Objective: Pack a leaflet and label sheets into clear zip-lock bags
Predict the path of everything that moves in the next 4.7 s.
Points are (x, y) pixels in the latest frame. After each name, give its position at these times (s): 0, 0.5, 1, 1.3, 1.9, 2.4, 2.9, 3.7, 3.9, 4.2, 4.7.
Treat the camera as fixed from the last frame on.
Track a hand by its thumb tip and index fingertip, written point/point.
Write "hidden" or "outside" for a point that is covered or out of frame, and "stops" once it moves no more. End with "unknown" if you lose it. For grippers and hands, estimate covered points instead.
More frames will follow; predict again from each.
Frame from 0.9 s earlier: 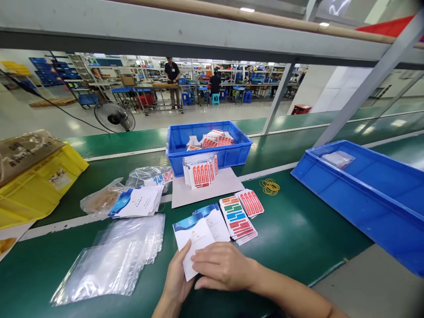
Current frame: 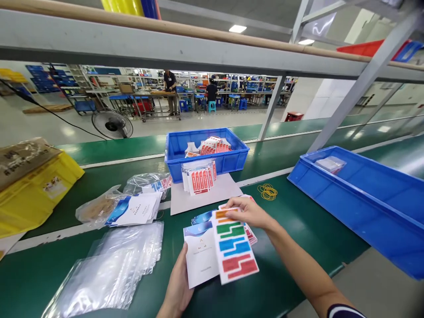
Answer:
white and blue leaflet: (202, 253) (203, 260) (206, 258) (209, 263) (208, 262) (209, 262) hidden hidden hidden hidden hidden
multicolour label sheet: (234, 245) (207, 259) (210, 257) (211, 260) (212, 258) (213, 259) hidden hidden hidden hidden hidden
red label sheet: (249, 209) (249, 209) (249, 209) (248, 207) (248, 207) (251, 208) (198, 283) (185, 298) (185, 289) (186, 273) (193, 273)
clear zip-lock bag: (107, 276) (107, 276) (107, 276) (107, 276) (107, 276) (107, 276) (107, 276) (107, 276) (106, 278) (151, 255) (178, 244)
left hand: (192, 244)/(202, 239) (204, 257)/(198, 247) (209, 257)/(199, 250) (210, 256)/(204, 246) (211, 256)/(204, 246) (210, 254)/(205, 248) (200, 291)/(205, 289) (129, 298)/(130, 306) (132, 282)/(123, 299) (178, 263)/(172, 274) (191, 264)/(192, 267)
right hand: (223, 215)/(224, 216) (252, 224)/(243, 201) (256, 220)/(249, 210) (259, 217)/(253, 217) (255, 222)/(249, 215) (259, 214)/(250, 209) (217, 276)/(210, 248) (195, 293)/(188, 295) (196, 277)/(193, 247) (190, 257)/(185, 261) (193, 263)/(189, 270)

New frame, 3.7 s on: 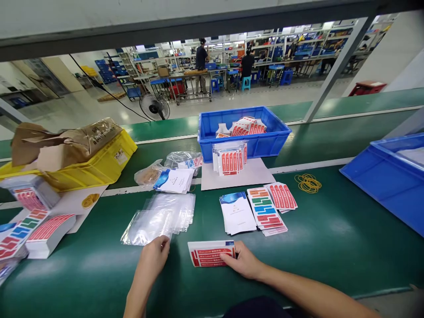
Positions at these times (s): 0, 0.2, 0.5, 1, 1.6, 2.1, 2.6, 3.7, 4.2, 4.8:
red label sheet: (212, 255) (213, 249) (214, 237) (220, 239) (220, 239) (220, 239) (242, 247) (261, 278) (261, 275) (258, 278)
clear zip-lock bag: (156, 223) (156, 225) (187, 217) (208, 213) (200, 232) (210, 249) (161, 258) (211, 270) (211, 273) (208, 273)
left hand: (171, 242)/(171, 247) (173, 232)/(167, 241) (208, 228)/(202, 235) (218, 232)/(219, 235) (213, 238)/(211, 246) (214, 238)/(211, 248) (179, 259)/(174, 270) (235, 265)/(238, 275) (236, 262)/(237, 272) (234, 262)/(235, 271)
right hand: (221, 255)/(214, 254) (222, 243)/(221, 219) (218, 226)/(213, 228) (220, 231)/(216, 236) (224, 230)/(222, 234) (224, 234)/(222, 239) (247, 256)/(241, 244) (272, 280)/(256, 273) (270, 277)/(255, 270) (267, 282)/(254, 274)

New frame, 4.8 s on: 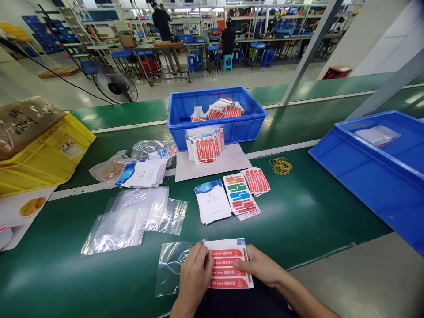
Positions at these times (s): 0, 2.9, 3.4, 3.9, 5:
red label sheet: (227, 267) hidden (198, 235) (204, 244) (208, 257)
clear zip-lock bag: (181, 268) (199, 223) (197, 230) (202, 243) (207, 255)
right hand: (237, 268)/(226, 261) (201, 234)/(202, 230) (205, 219)/(210, 221) (208, 220)/(211, 221) (208, 226)/(207, 226)

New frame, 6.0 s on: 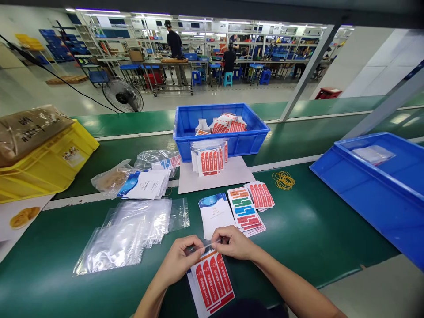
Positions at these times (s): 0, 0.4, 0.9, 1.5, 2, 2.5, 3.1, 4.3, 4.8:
red label sheet: (213, 281) (214, 272) (214, 271) (216, 277) (209, 272) (212, 161) stops
clear zip-lock bag: (211, 278) (211, 270) (212, 269) (213, 274) (207, 268) (211, 159) stops
white and blue leaflet: (216, 215) (216, 215) (216, 215) (216, 215) (216, 215) (216, 215) (207, 231) (199, 226) (211, 234)
multicolour label sheet: (244, 209) (244, 209) (244, 209) (244, 209) (244, 209) (244, 209) (244, 209) (243, 221) (202, 236)
left hand: (205, 248)/(203, 256) (202, 246)/(197, 253) (201, 246)/(197, 253) (208, 247)/(207, 254) (199, 244)/(198, 248) (174, 228)/(181, 228) (197, 231)/(205, 232) (193, 228)/(190, 218) (206, 238)/(196, 222)
right hand: (213, 247)/(213, 249) (213, 238)/(217, 240) (213, 242)/(214, 243) (211, 249)/(209, 251) (210, 264)/(212, 261) (210, 183)/(212, 160) (212, 264)/(205, 247) (243, 200)/(244, 200) (254, 211)/(250, 191)

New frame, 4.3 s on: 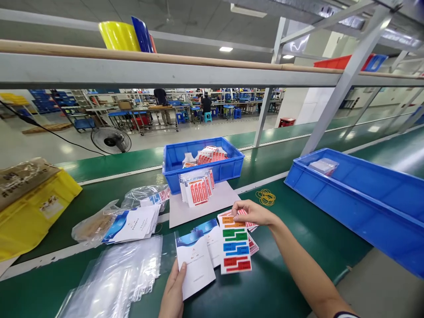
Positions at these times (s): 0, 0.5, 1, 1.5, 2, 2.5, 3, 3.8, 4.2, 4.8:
white and blue leaflet: (195, 261) (208, 268) (205, 271) (206, 271) (208, 266) (206, 303) outside hidden hidden hidden
multicolour label sheet: (235, 242) (198, 269) (197, 269) (199, 270) (196, 264) hidden hidden hidden hidden hidden
red label sheet: (248, 221) (248, 221) (248, 214) (249, 213) (210, 269) (219, 317) outside (201, 284) stops
clear zip-lock bag: (170, 252) (170, 252) (170, 252) (170, 252) (170, 252) (170, 252) (169, 249) (182, 262) (185, 259) (179, 284)
left hand: (188, 262)/(184, 252) (201, 267)/(190, 255) (200, 265)/(188, 257) (204, 269)/(189, 257) (199, 270)/(198, 254) outside/(213, 298) (181, 262)/(182, 263) (202, 286)/(193, 301) (199, 284)/(202, 289) (195, 295)/(194, 311)
right hand: (231, 221)/(232, 221) (245, 232)/(238, 212) (257, 226)/(250, 218) (262, 223)/(260, 224) (214, 304)/(213, 296) (217, 310)/(208, 276) outside (201, 281)/(199, 289) (204, 282)/(199, 289) (207, 277)/(203, 281)

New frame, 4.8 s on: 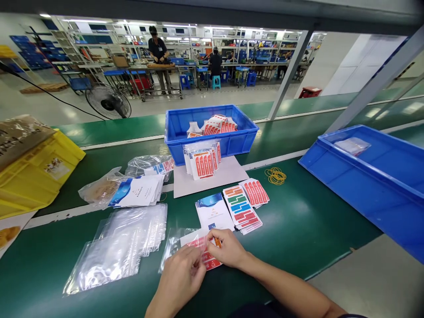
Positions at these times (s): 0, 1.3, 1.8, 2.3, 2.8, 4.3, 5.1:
red label sheet: (205, 253) (240, 274) (231, 280) (223, 277) (204, 283) (220, 277) (213, 232)
clear zip-lock bag: (182, 248) (186, 284) (186, 291) (208, 273) (205, 277) (215, 274) (208, 228)
left hand: (197, 259)/(196, 272) (213, 269)/(214, 279) (217, 277)/(219, 286) (214, 271)/(215, 284) (214, 263)/(214, 268) (206, 250)/(203, 260) (177, 231)/(183, 226)
right hand: (210, 245)/(206, 248) (246, 262)/(238, 257) (235, 269)/(227, 263) (223, 267)/(218, 238) (213, 266)/(215, 256) (220, 245)/(219, 248) (209, 211)/(209, 212)

